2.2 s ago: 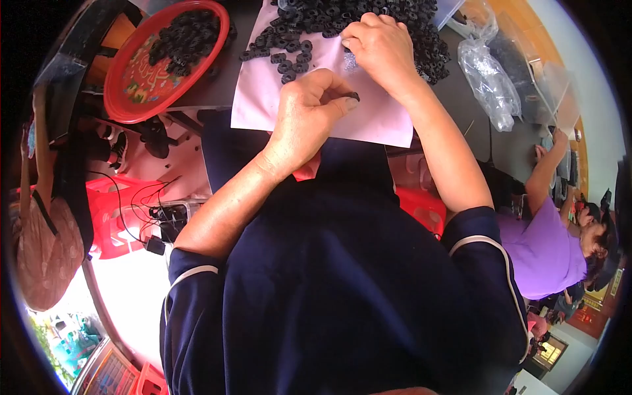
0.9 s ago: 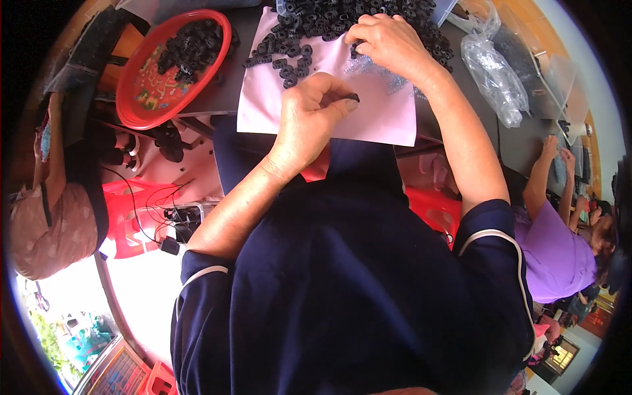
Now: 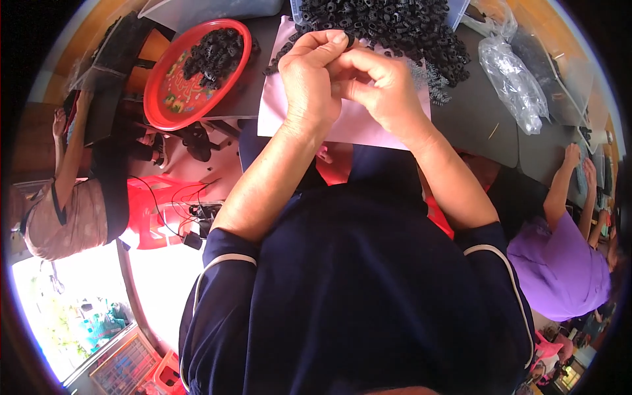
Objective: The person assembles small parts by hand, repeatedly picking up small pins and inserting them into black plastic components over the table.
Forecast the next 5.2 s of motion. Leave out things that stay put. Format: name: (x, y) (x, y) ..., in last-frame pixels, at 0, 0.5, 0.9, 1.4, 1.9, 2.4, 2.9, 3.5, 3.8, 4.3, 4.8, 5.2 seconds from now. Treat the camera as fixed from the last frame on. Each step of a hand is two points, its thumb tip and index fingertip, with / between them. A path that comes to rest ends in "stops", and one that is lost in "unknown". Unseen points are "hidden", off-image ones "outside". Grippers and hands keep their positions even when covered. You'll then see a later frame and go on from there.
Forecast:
black plastic ring component: (346, 39) (353, 46) (368, 72) (367, 75) (370, 78) (374, 80) (376, 81) (373, 87) (379, 84) stops
left hand: (337, 35)/(341, 36) (345, 45)/(345, 43) (361, 76)/(362, 71) (360, 79)/(361, 75) (368, 83)/(366, 75) (371, 86)/(369, 79) (372, 87)/(370, 82) (370, 89)/(367, 84) (375, 91)/(370, 86) (374, 94)/(369, 88) stops
right hand: (339, 85)/(332, 74) (348, 90)/(356, 84) (378, 66)/(378, 70) (380, 72)/(376, 77) (380, 72)/(376, 65) (386, 74)/(382, 65) (389, 76)/(378, 66) (382, 88)/(375, 83) (395, 80)/(384, 70) (390, 83)/(378, 76) (391, 89)/(379, 83) (394, 86)/(385, 68)

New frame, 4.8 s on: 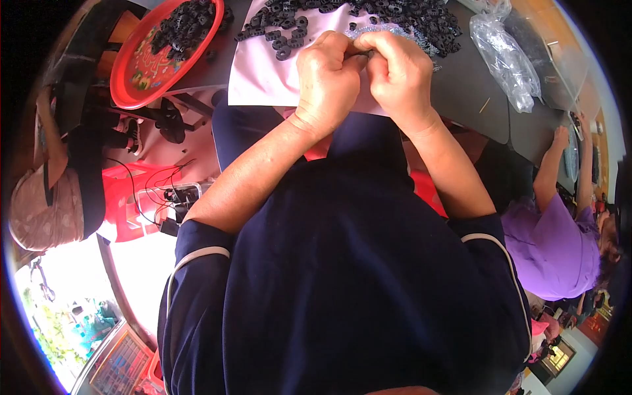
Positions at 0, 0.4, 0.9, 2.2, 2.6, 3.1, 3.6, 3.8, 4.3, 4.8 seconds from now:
black plastic ring component: (364, 54) (365, 51) (366, 54) (359, 50) (358, 43) (358, 45) (362, 48) stops
right hand: (377, 54)/(365, 46) (381, 51)/(371, 32) (376, 55)/(362, 45) (376, 43)/(366, 29) (378, 37)/(363, 26) (373, 39)/(357, 32) (368, 46)/(356, 42) (369, 49)/(357, 45) (375, 53)/(362, 48) (384, 45)/(373, 34)

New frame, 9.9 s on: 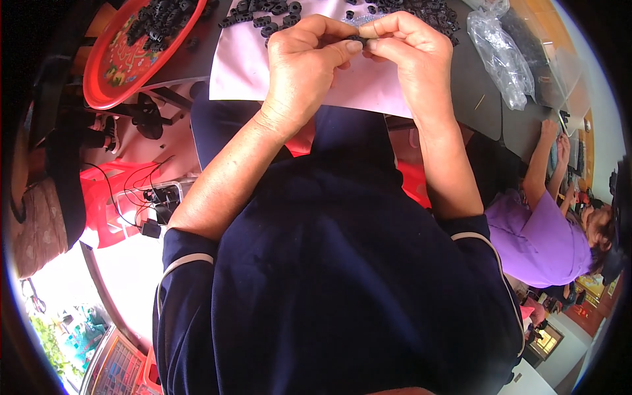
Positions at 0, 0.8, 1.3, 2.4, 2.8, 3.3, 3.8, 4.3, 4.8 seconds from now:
small metal pin: hidden hidden hidden hidden hidden hidden (348, 15) (348, 37) (347, 62)
left hand: (356, 45)/(354, 40) (352, 44)/(350, 38) (356, 43)/(353, 39) (343, 54)/(342, 50) outside (325, 31)/(319, 24) (340, 20)/(332, 18) (344, 32)/(341, 18) (339, 63)/(336, 68)
right hand: (375, 40)/(363, 28) (378, 41)/(369, 30) (373, 36)/(365, 26) (377, 62)/(381, 48) (383, 68)/(385, 54) (386, 65)/(387, 53) (359, 17)/(355, 9) (384, 27)/(379, 19) (358, 70)/(354, 57)

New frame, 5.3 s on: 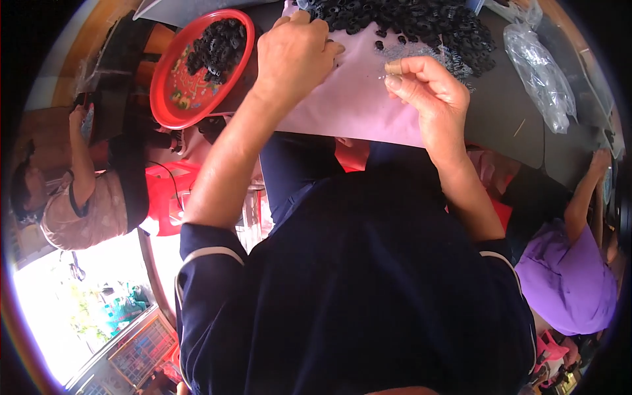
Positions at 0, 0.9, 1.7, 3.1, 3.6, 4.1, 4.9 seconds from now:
black plastic ring component: hidden hidden hidden (382, 76) (382, 70) (342, 44) (363, 62)
small metal pin: (382, 77) (388, 74) (390, 71) hidden hidden hidden (374, 56)
left hand: (339, 46)/(323, 41) (325, 34)/(337, 28) (350, 42)/(348, 39) (382, 86)/(379, 77) (383, 81)/(378, 73) (338, 49)/(341, 48) (356, 66)/(360, 57)
right hand: (390, 83)/(392, 73) (396, 80)/(398, 69) (397, 74)/(398, 66) (384, 35)/(382, 32) (389, 38)/(389, 36) (346, 96)/(345, 88) (383, 52)/(372, 44)

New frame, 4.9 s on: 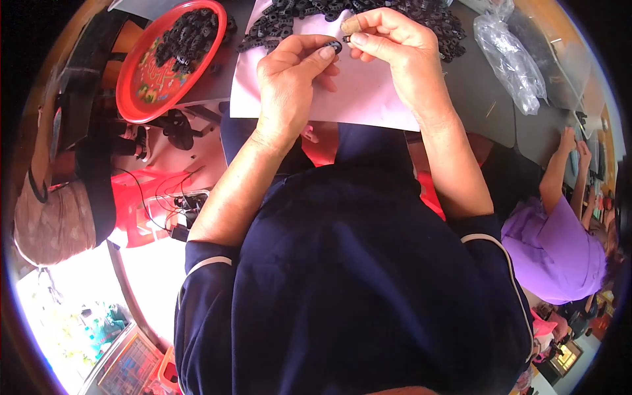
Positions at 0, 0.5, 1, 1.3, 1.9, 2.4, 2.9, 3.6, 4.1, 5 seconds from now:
left hand: (327, 49)/(331, 42) (324, 47)/(328, 43) (320, 45)/(327, 45) (323, 45)/(328, 48) (331, 50)/(333, 48) (341, 57)/(338, 55) (339, 67)/(335, 63) (275, 32)/(275, 22) (347, 59)/(337, 45) (294, 77)/(285, 67)
right hand: (356, 34)/(345, 27) (348, 37)/(343, 28) (344, 36)/(341, 29) (341, 36)/(343, 30) (348, 45)/(348, 39) (354, 46)/(343, 37) (358, 69)/(359, 51) (383, 65)/(391, 51) (384, 67)/(392, 53) (371, 70)/(370, 60)

